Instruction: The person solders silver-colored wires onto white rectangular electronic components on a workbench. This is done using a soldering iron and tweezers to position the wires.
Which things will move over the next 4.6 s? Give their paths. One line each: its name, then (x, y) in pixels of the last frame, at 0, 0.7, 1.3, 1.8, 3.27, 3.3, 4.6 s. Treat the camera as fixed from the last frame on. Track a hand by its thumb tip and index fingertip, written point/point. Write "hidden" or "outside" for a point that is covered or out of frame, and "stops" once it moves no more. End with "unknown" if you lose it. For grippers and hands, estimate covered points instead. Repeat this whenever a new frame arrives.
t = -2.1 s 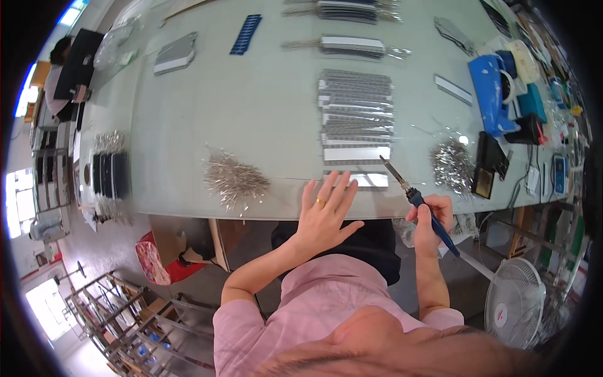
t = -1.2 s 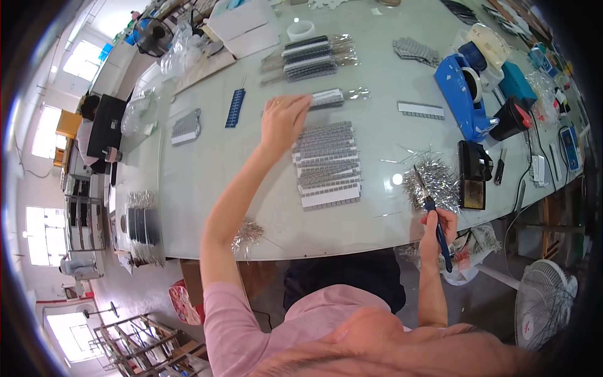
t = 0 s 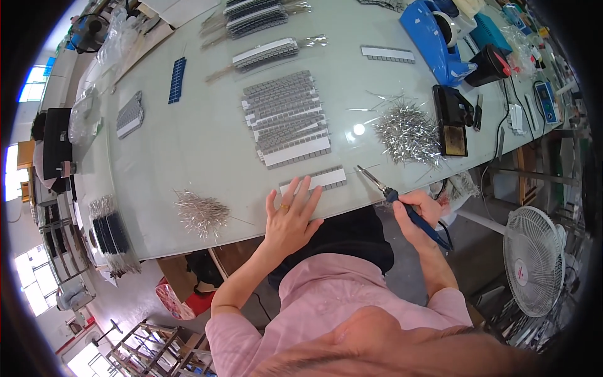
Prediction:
blue soldering iron: (400, 205) (395, 210) (397, 206) (392, 199) (329, 221) (330, 220) (414, 165)
white and gray rectangular strip: (313, 180) (316, 181) (316, 182) (316, 183) (316, 183) (316, 183) (280, 104)
left hand: (318, 219)/(318, 188) (319, 220)/(321, 189) (319, 223)/(320, 193) (269, 243)/(261, 226) (293, 222)/(282, 199) (293, 222)/(282, 201) (268, 117)/(274, 103)
right hand: (394, 203)/(401, 199) (387, 208)/(392, 203) (389, 205)/(394, 203) (394, 200)/(398, 194) (320, 221)/(322, 215) (320, 220)/(323, 215) (411, 164)/(416, 160)

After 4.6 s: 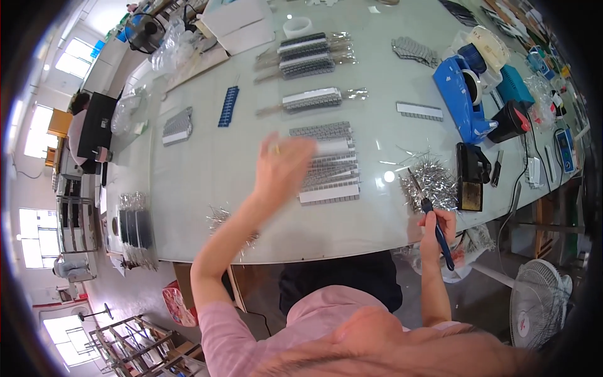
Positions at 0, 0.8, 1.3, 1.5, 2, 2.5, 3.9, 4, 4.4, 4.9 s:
blue soldering iron: (431, 215) (422, 212) (424, 214) (427, 212) (396, 225) (425, 219) (455, 231) (448, 214) (421, 164) (431, 187)
white and gray rectangular strip: (318, 148) (310, 94) stops
white and gray rectangular strip: (330, 193) (330, 193) (329, 192) (328, 208) (326, 225) (325, 225) (325, 225) (325, 225) (325, 225) hidden
pile of shiny silver wires: (430, 186) (430, 186) (430, 186) (430, 186) (430, 186) (408, 196) (411, 169) (411, 169) (405, 165) (420, 183)
left hand: (306, 158)/(313, 146) (313, 106)/(312, 81) (322, 206)/(328, 179) (324, 242)/(331, 214) (324, 256)/(330, 229) (385, 230)/(395, 203) (396, 244)/(415, 221) (389, 244)/(406, 221) (415, 231)/(421, 201) (388, 227)/(407, 212)
right hand: (428, 214)/(433, 211) (418, 211)/(426, 208) (420, 211)/(426, 209) (423, 212)/(430, 209) (387, 224)/(396, 220) (419, 212)/(429, 205) (451, 222)/(461, 214) (439, 213)/(452, 203) (410, 161)/(417, 146) (421, 189)/(431, 172)

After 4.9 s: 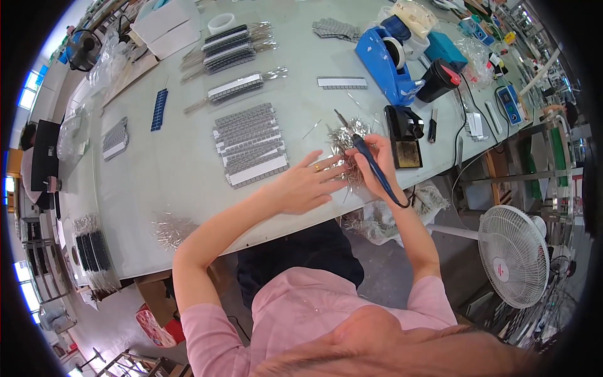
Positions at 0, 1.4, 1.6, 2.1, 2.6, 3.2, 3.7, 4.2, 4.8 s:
blue soldering iron: (366, 153) (362, 192) (361, 199) (355, 214) (348, 226) (342, 225) (343, 227) (340, 228) (362, 212)
left hand: (328, 200)/(345, 181) (310, 222)/(305, 195) (293, 229)/(288, 201) (295, 227)/(289, 200) (288, 234)/(284, 208) (290, 235)/(285, 208) (290, 235)/(286, 209) (291, 235)/(288, 209) (238, 246)/(225, 226)
right hand: (355, 156)/(363, 138) (354, 200)/(367, 184) (355, 204)/(365, 191) (352, 216)/(357, 205) (342, 229)/(346, 220) (337, 228)/(338, 218) (338, 229)/(339, 220) (334, 230)/(334, 220) (360, 209)/(361, 206)

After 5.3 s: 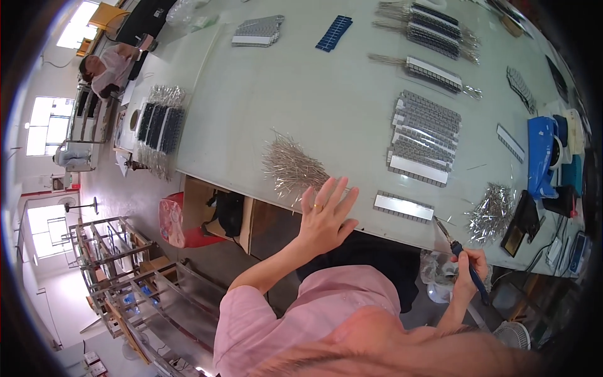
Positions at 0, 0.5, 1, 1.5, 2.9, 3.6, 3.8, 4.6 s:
blue soldering iron: (462, 257) (464, 261) (407, 249) (403, 246) (476, 231) (478, 240) (479, 241) (440, 239)
white and gray rectangular strip: (404, 207) (404, 207) (404, 207) (404, 207) (387, 230) (430, 67) stops
white and gray rectangular strip: (418, 170) (418, 170) (418, 170) (418, 170) (418, 170) (418, 170) (418, 170) (395, 210)
left hand: (351, 221)/(356, 192) (353, 223)/(354, 196) (357, 223)/(362, 197) (356, 222)/(360, 197) (375, 234)/(389, 225) (424, 65)/(433, 57) (421, 96)/(436, 86) (375, 241)/(395, 217)
right hand: (461, 253)/(463, 252) (462, 261)/(466, 257) (400, 248)/(411, 241) (394, 243)/(405, 237) (469, 228)/(482, 230) (477, 234)/(486, 236) (477, 237)/(486, 238) (424, 235)/(439, 238)

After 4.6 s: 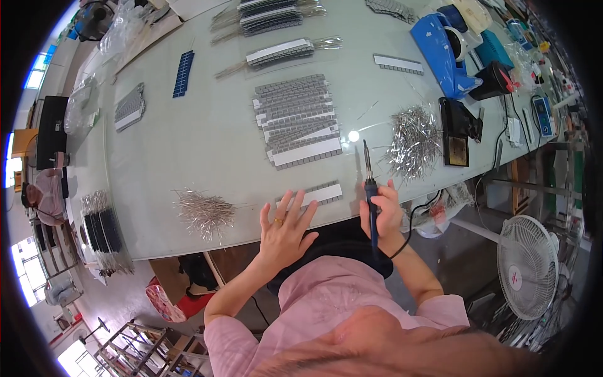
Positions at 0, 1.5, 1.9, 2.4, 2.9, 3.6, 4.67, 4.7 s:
blue soldering iron: (372, 198) (394, 220) (402, 210) (360, 220) (335, 227) (336, 226) (373, 193) (373, 192)
white and gray rectangular strip: (310, 198) (315, 189) stops
left hand: (314, 233)/(315, 203) (319, 227)/(321, 197) (290, 224)/(280, 198) (284, 226)/(268, 202) (290, 226)/(278, 201) (290, 226)/(274, 201) (312, 227)/(295, 196) (317, 227)/(302, 195)
right hand: (356, 203)/(368, 198) (387, 219)/(392, 212) (400, 207)/(401, 201) (355, 221)/(359, 214) (328, 226)/(329, 220) (330, 225)/(330, 218) (369, 199)/(372, 188) (373, 194)/(376, 184)

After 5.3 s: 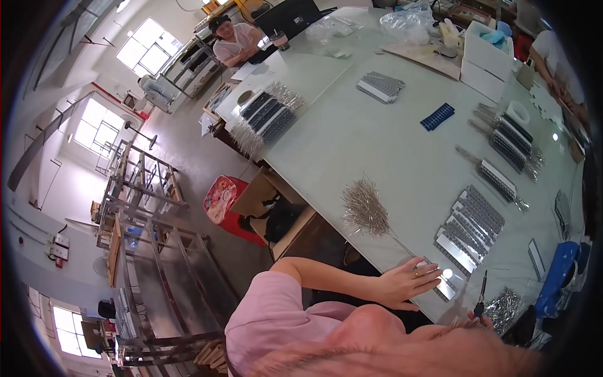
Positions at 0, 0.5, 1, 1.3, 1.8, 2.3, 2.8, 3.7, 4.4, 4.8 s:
blue soldering iron: (481, 303) (485, 306) (492, 320) (479, 322) (476, 326) (477, 329) (459, 323) (434, 351) (436, 348) (439, 349)
white and gray rectangular strip: (429, 292) (423, 306) (461, 260) (477, 176) (498, 175) stops
white and gray rectangular strip: (456, 253) (456, 253) (456, 253) (456, 253) (456, 253) (451, 259) (430, 274) (431, 277) stops
right hand: (476, 321)/(479, 321) (479, 324)/(482, 322) (485, 335)/(490, 334) (481, 321)/(487, 320) (478, 323)/(485, 323) (478, 326)/(486, 325) (452, 317)/(467, 322) (433, 347)/(439, 347) (438, 346)/(440, 344) (440, 349)/(444, 347)

